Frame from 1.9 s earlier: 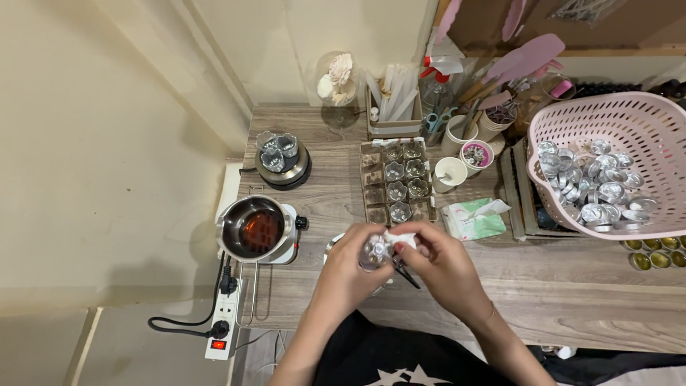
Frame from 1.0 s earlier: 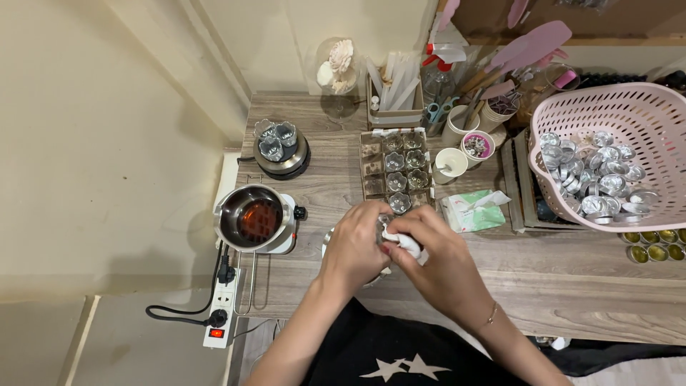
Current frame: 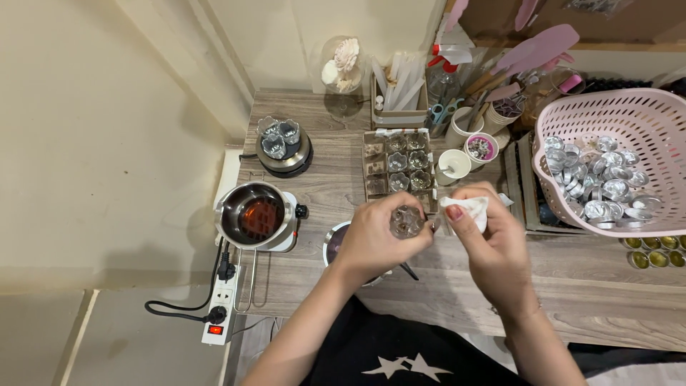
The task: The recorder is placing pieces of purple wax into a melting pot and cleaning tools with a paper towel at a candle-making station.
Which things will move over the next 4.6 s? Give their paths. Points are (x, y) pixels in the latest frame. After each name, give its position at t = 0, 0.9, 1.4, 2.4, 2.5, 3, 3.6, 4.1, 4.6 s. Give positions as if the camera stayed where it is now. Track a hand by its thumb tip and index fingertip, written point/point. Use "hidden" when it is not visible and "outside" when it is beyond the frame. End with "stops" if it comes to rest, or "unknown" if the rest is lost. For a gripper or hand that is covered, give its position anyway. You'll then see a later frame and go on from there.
small fluted glass cup: (405, 222) (402, 220) (406, 221) (406, 216) (406, 215) (392, 221) (387, 213) (383, 208) (385, 201)
white paper towel: (468, 211) (439, 229) (435, 238) (407, 249) (408, 249) (397, 244) (392, 237) (387, 233) (387, 230)
left hand: (428, 235)/(420, 221) (416, 228)/(408, 203) (426, 230)/(409, 203) (397, 227)/(401, 206) (390, 227)/(397, 207) (377, 223)/(386, 205) (379, 227)/(384, 200) (374, 219)/(381, 197) (376, 211)/(381, 193)
right hand: (452, 211)/(444, 214) (420, 233)/(420, 220) (417, 243)/(420, 222) (416, 237)/(413, 236) (415, 233)/(413, 238) (401, 230)/(397, 232) (398, 226)/(393, 220) (393, 220)/(391, 216) (393, 215)/(392, 212)

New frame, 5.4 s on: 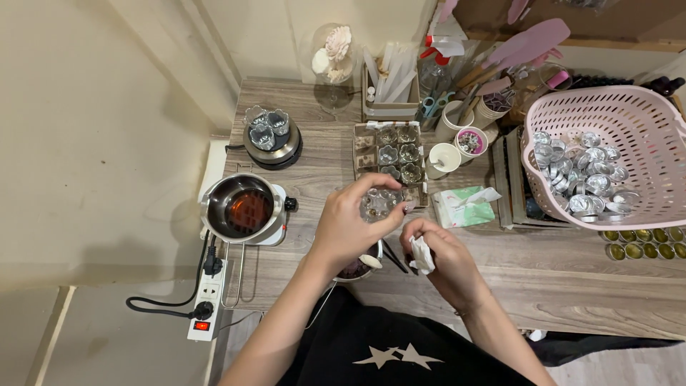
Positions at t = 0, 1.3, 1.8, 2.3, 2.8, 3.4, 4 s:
small fluted glass cup: (377, 205) (410, 197) stops
steel melting pot with purple wax: (355, 264) (355, 264) (355, 264) (341, 251) stops
gold spoon with white handle: (367, 258) (367, 258) (367, 258) (349, 259) (347, 263) (350, 269) (350, 276)
left hand: (403, 209)/(396, 187) (312, 256)/(313, 246) (307, 278)/(302, 265) (331, 308)/(309, 303) (326, 288)/(316, 294) stops
right hand: (419, 238)/(410, 242) (426, 197)/(431, 205) (388, 249)/(398, 258) (361, 269)/(370, 260) (368, 271)/(372, 261) (376, 280)/(381, 274) (376, 292)/(379, 281)

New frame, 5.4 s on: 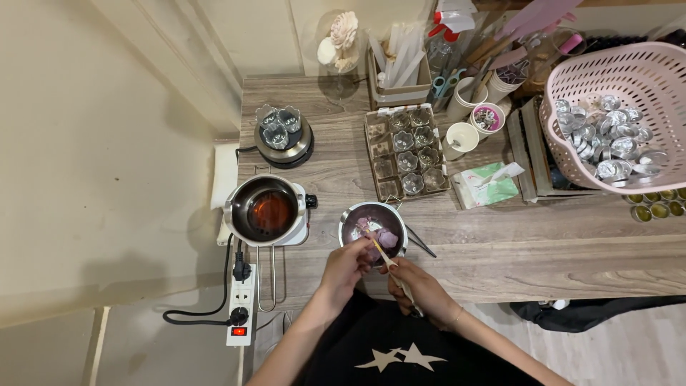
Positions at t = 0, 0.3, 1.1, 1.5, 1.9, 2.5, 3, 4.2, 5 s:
white paper towel: (416, 309) (417, 308) hidden hidden (397, 269) (394, 271) hidden hidden (400, 256)
gold spoon with white handle: (384, 255) (385, 257) (373, 263) (378, 273) (380, 281) (380, 281) (365, 275) (359, 274) (346, 247)
left hand: (368, 238)/(370, 248) (368, 239)/(372, 239) (373, 258)/(377, 265) (379, 269)/(380, 276) (381, 274)/(382, 282) (382, 276)/(379, 285) (366, 273)/(369, 277) (360, 270)/(361, 280) (341, 263)/(338, 255)
right hand: (394, 266)/(382, 274) (395, 267)/(383, 277) (383, 240)/(376, 246) (381, 242)/(373, 245) (380, 243)/(375, 249) (377, 238)/(374, 254) (388, 238)/(389, 233) (380, 264)/(357, 244) (387, 260)/(382, 226)

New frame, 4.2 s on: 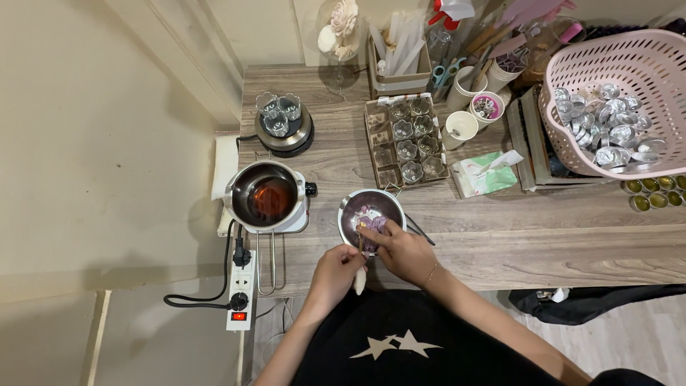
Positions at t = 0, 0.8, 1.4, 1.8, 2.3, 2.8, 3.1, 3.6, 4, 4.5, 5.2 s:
gold spoon with white handle: (361, 259) (349, 233) (354, 239) (353, 238) (356, 241) (363, 232) (358, 233) (357, 244) (363, 236) (362, 250) (358, 243)
left hand: (363, 255)/(364, 265) (344, 247)/(341, 239) (353, 247)/(360, 250) (352, 246)/(358, 252) (350, 253)/(356, 259) (354, 247)/(361, 252) (350, 245)/(356, 251) (354, 252)/(358, 257) (355, 251)/(359, 254) (357, 256)/(359, 254) (352, 245)/(351, 244)
right hand: (382, 249)/(359, 229) (389, 245)/(384, 213) (388, 255)/(368, 219) (389, 251)/(368, 217) (392, 253)/(369, 219) (388, 249)/(371, 220) (388, 246)/(378, 211) (388, 259)/(368, 224) (393, 254)/(374, 220) (397, 241)/(375, 221) (394, 255)/(376, 231)

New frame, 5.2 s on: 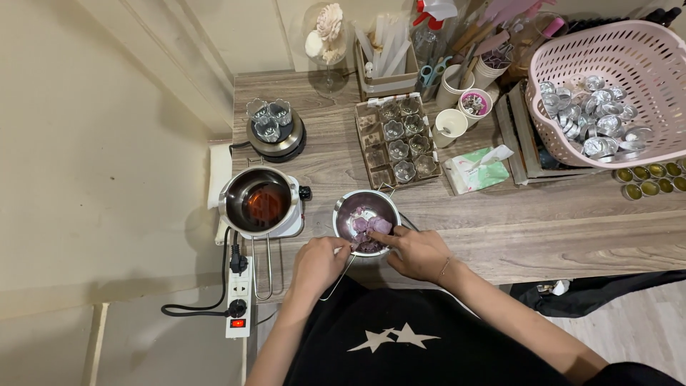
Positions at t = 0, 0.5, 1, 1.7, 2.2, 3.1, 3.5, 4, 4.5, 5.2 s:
white paper towel: hidden hidden hidden (403, 255) (389, 246) (512, 271) (509, 247) (506, 216) (532, 213) (505, 211)
gold spoon with white handle: (355, 246) (347, 235) (350, 231) (343, 235) (342, 233) (460, 126) (472, 119) stops
left hand: (348, 247)/(348, 247) (346, 236)/(344, 235) (342, 241)/(339, 240) (337, 244)/(336, 242) (338, 243)/(337, 240) (446, 129)/(443, 128) (440, 127)/(427, 103) (420, 268)/(394, 257) (545, 213)/(530, 187) (505, 209)/(499, 204)
right hand: (391, 256)/(372, 232) (394, 266)/(376, 241) (396, 260)/(382, 226) (397, 245)/(396, 225) (387, 236)/(382, 234) (512, 253)/(501, 249) (515, 257)/(494, 233) (502, 210)/(492, 216) (521, 208)/(507, 208) (508, 208)/(498, 205)

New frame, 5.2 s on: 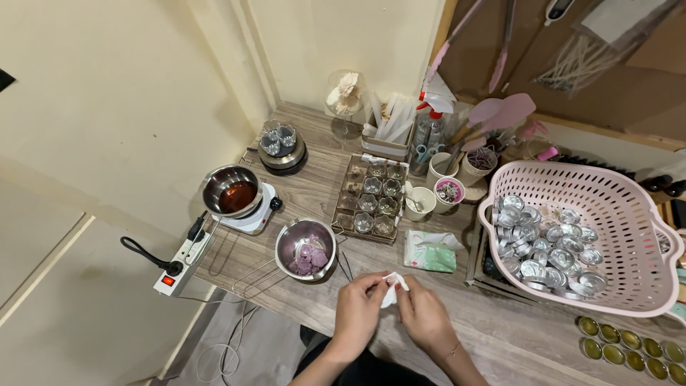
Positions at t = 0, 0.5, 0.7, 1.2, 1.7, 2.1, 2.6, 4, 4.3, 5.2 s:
white paper towel: (392, 288) (362, 288) (343, 284) (302, 288) (287, 284) (285, 278) (227, 254) hidden hidden hidden
left hand: (386, 282)/(388, 278) (357, 286)/(359, 264) (340, 284)/(344, 264) (293, 282)/(302, 256) (284, 275)/(298, 257) (281, 270)/(294, 251) (226, 245)/(240, 216) (201, 227)/(215, 222) (186, 154)/(226, 167) (202, 169)/(199, 156)
right hand: (399, 288)/(397, 283) (369, 288)/(368, 280) (351, 286)/(351, 278) (309, 287)/(311, 281) (287, 282)/(293, 272) (288, 271)/(290, 265) (226, 242)/(229, 239) (317, 238)/(314, 238) (297, 213)/(286, 208) (273, 255)/(270, 258)

